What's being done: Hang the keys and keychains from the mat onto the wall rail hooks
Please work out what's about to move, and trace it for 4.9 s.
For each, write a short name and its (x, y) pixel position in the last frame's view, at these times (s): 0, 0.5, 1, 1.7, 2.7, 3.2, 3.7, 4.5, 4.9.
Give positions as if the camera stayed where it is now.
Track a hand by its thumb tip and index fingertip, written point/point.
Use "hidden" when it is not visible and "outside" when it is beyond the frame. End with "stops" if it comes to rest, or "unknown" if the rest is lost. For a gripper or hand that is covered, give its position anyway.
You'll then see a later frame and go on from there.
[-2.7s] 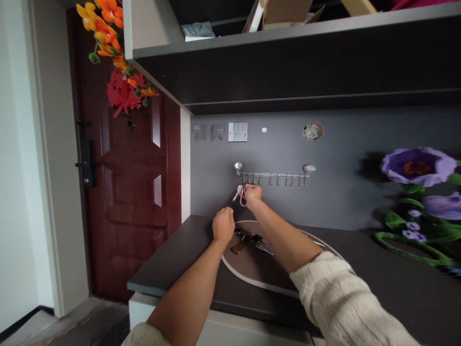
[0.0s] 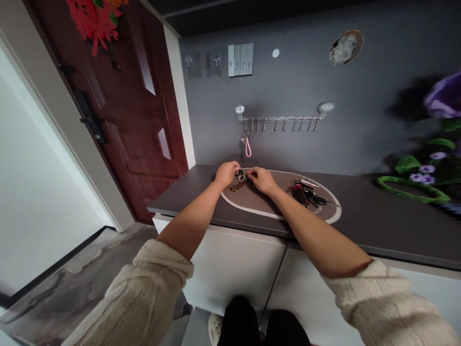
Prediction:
small black-headed key: (240, 174) (244, 173) (245, 172) (251, 166) (250, 131) (252, 136) stops
left hand: (237, 168)/(240, 172) (242, 166)/(244, 167) (245, 166)/(246, 168) (243, 167)/(245, 169) (238, 167)/(240, 170) (235, 166)/(239, 169) (236, 168)/(240, 170) (241, 178)/(245, 176) (241, 176)/(244, 176)
right hand: (250, 176)/(247, 176) (249, 170)/(247, 170) (249, 169)/(249, 170) (255, 164)/(256, 166) (255, 131)/(256, 129) (255, 134)/(257, 134) (259, 141)/(258, 142) (256, 174)/(254, 176) (252, 177)/(251, 179)

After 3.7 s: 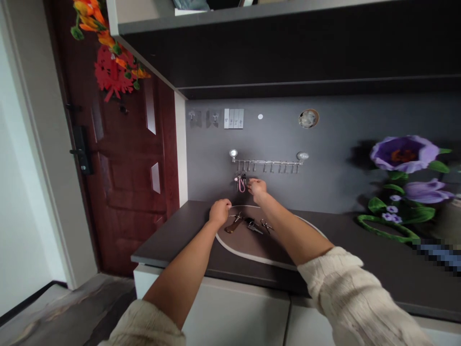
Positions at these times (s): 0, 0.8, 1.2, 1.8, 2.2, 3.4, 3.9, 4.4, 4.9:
key bunch with brown leather strap: (233, 225) (233, 225) (234, 224) (242, 213) (245, 211) (244, 203) (249, 180) stops
left hand: (229, 206)/(232, 208) (234, 216)/(238, 214) (233, 214)/(236, 214) (246, 214)/(244, 209) (243, 212)/(244, 210) (240, 200)/(241, 195) (238, 203)/(240, 201) stops
right hand: (249, 180)/(248, 181) (248, 212)/(247, 214) (244, 215)/(244, 217) (245, 208)/(244, 209) (244, 207)/(244, 207) (250, 193)/(250, 196) (253, 172)/(253, 175) (252, 168)/(250, 173) (254, 174)/(252, 177)

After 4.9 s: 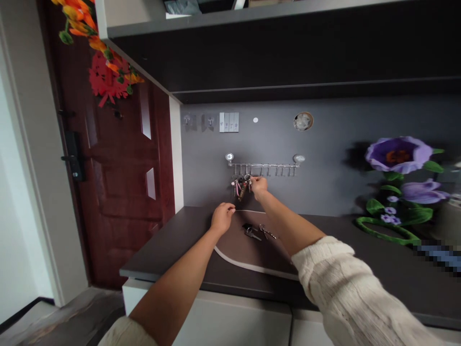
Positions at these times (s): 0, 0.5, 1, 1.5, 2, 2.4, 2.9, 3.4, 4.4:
key with round black fob: (248, 228) (248, 228) (248, 228) (248, 228) (247, 228) (247, 226) (249, 225) (254, 221) (258, 189)
left hand: (233, 209)/(236, 208) (236, 214)/(238, 211) (239, 222)/(242, 219) (239, 223)/(241, 221) (239, 223)/(242, 221) (239, 223)/(242, 221) (241, 221)/(244, 220) (243, 220)/(245, 217) (245, 220)/(248, 221)
right hand: (251, 177)/(248, 180) (253, 181)/(251, 183) (257, 206)/(254, 206) (252, 225)/(248, 224) (250, 225)/(248, 227) (250, 221)/(249, 222) (250, 215)/(249, 216) (251, 212)/(252, 211) (259, 184)/(257, 182)

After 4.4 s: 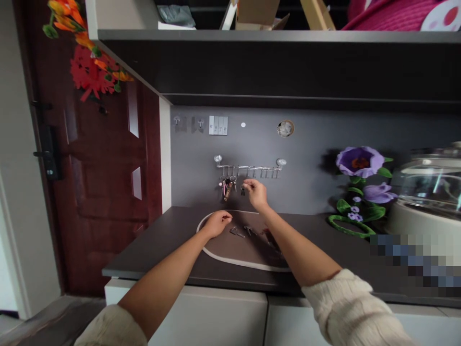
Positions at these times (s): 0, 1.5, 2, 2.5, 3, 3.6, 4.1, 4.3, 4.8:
long silver key on ring: (237, 232) (237, 232) (237, 232) (237, 232) (239, 232) (241, 224) (245, 215) (248, 204) (251, 182)
right hand: (245, 185)/(243, 182) (243, 182)/(240, 180) (241, 217)/(239, 218) (237, 229)/(235, 229) (238, 224)/(237, 227) (242, 214)/(240, 215) (246, 207)/(243, 206) (249, 198)/(247, 198) (254, 178)/(251, 177)

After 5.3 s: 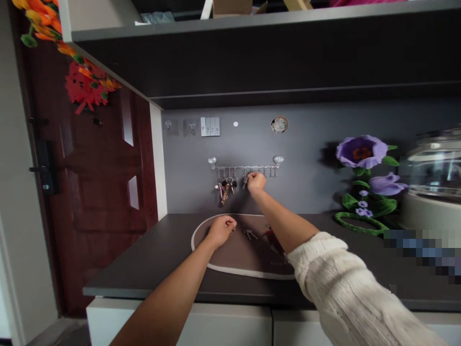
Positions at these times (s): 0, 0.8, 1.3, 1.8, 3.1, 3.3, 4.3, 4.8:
small bunch of silver keys: (250, 234) (250, 234) (250, 234) (246, 232) (247, 230) (248, 227) (258, 186) (253, 182)
left hand: (236, 223)/(237, 227) (236, 224)/(237, 228) (235, 225)/(236, 227) (235, 226)/(236, 227) (234, 228)/(236, 229) (237, 226)/(238, 228) (244, 220)/(247, 222) (245, 219)/(247, 221)
right hand: (250, 177)/(246, 176) (249, 186)/(246, 186) (245, 215)/(244, 215) (246, 229)/(247, 230) (247, 223)/(247, 226) (250, 219)/(249, 222) (261, 180)/(259, 180) (254, 176)/(251, 177)

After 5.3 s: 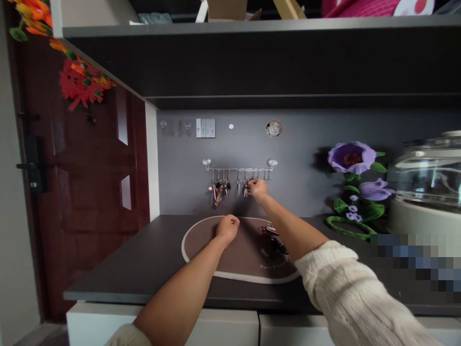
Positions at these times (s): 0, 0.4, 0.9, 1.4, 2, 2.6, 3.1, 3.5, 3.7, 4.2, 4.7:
red keychain with brown tag: (267, 235) (267, 235) (267, 235) (267, 235) (265, 242) (261, 236) (256, 229) (256, 224) (258, 223) (258, 222) (255, 228)
left hand: (238, 221)/(240, 223) (240, 221)/(242, 223) (250, 229)/(250, 229) (257, 229)/(258, 232) (258, 232)/(260, 236) (251, 222)/(253, 226) (246, 213)/(248, 215) (244, 209)/(246, 211) (245, 209)/(245, 210) (246, 208)/(245, 209) (254, 218)/(252, 214)
right hand: (247, 183)/(244, 184) (253, 187)/(251, 187) (262, 210)/(261, 211) (264, 225)/(263, 227) (267, 225)/(264, 226) (264, 225)/(262, 226) (261, 220)/(258, 220) (259, 219)/(257, 218) (259, 219)/(256, 218) (258, 221)/(256, 220) (261, 214)/(257, 210)

